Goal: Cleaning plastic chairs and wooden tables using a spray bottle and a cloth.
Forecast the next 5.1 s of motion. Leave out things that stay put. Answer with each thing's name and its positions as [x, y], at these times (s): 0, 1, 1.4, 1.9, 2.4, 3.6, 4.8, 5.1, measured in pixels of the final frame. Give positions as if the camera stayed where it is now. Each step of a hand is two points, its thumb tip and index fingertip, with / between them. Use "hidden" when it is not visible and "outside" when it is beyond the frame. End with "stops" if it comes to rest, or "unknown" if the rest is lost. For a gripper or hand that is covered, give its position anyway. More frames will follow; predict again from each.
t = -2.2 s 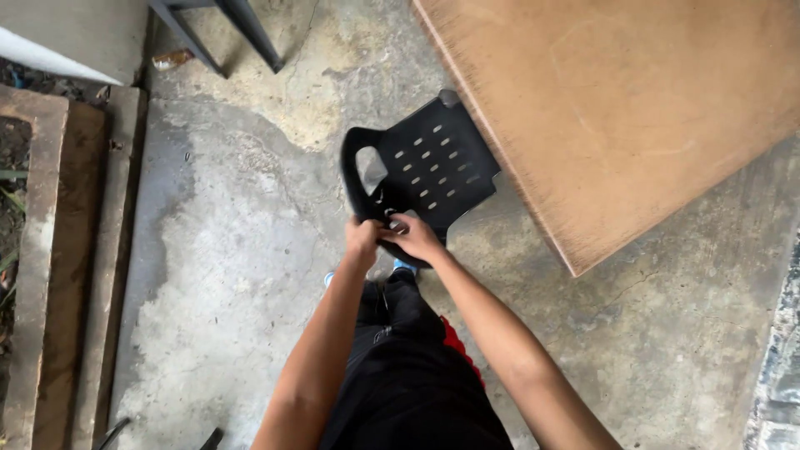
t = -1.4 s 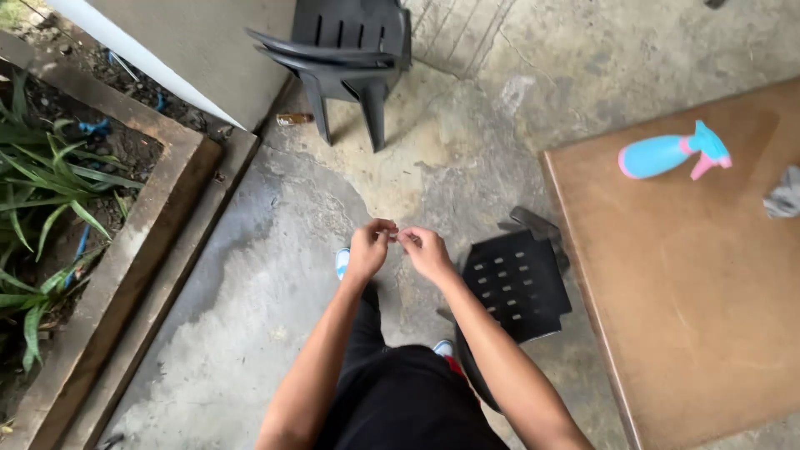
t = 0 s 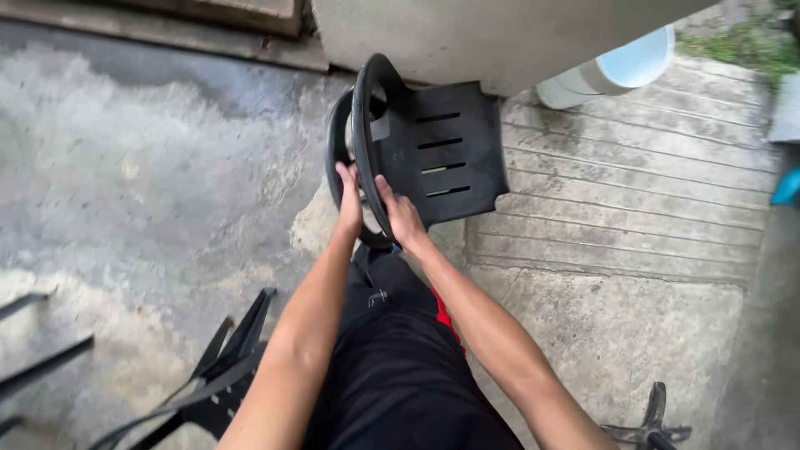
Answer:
black plastic chair with slotted seat: [425, 150] [565, 228] [665, 318] [643, 442] outside outside outside outside
left hand: [348, 170]/[370, 165] [482, 185]/[473, 204] [498, 276]/[542, 255] [573, 419]/[561, 419] outside outside outside outside
right hand: [385, 183]/[377, 213] [654, 253]/[597, 305] [691, 422]/[659, 410] outside outside outside outside outside

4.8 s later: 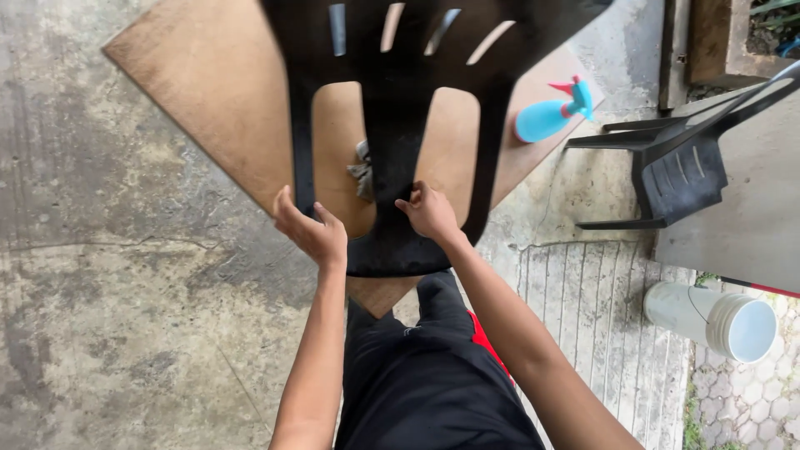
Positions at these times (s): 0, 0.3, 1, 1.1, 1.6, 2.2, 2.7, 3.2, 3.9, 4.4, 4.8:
blue and pink spray bottle: [550, 116] [550, 116] [591, 142] [579, 160] [422, 197] [418, 257] [396, 331] [434, 298] [442, 165] [445, 194] [444, 195]
gray cloth: [362, 171] [362, 171] [362, 171] [362, 171] [362, 171] [362, 171] [362, 171] [362, 171] [366, 157] [367, 180] [379, 272]
left hand: [326, 197]/[301, 186] [490, 169]/[495, 155] [601, 157]/[583, 118] [626, 170]/[606, 116] [441, 202]/[420, 175] [435, 236]/[417, 212] [397, 293]/[375, 280] [456, 276]/[446, 265] [374, 193]/[372, 168] [373, 197]/[374, 189] [358, 273]/[366, 264]
right hand: [399, 199]/[418, 186] [536, 153]/[562, 150] [601, 148]/[603, 134] [582, 167]/[599, 140] [407, 230]/[427, 201] [417, 269]/[410, 254] [397, 333]/[389, 324] [434, 305]/[432, 298] [424, 154]/[465, 146] [434, 196]/[472, 195] [359, 276]/[382, 256]

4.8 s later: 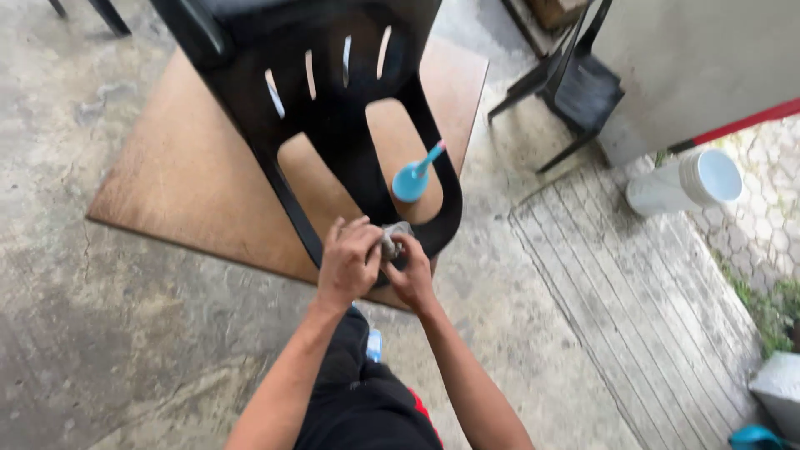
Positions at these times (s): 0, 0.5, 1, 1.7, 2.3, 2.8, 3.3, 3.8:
gray cloth: [394, 241] [339, 225] outside [392, 19] [391, 4] [369, 84] [348, 159] [328, 229]
left hand: [378, 244]/[380, 233] [315, 205]/[315, 197] outside outside outside outside outside [343, 169]/[341, 132]
right hand: [380, 259]/[390, 233] [374, 221]/[373, 209] [254, 39]/outside [369, 1]/outside [375, 21]/outside [311, 19]/outside [248, 95]/[280, 82] [344, 204]/[334, 194]

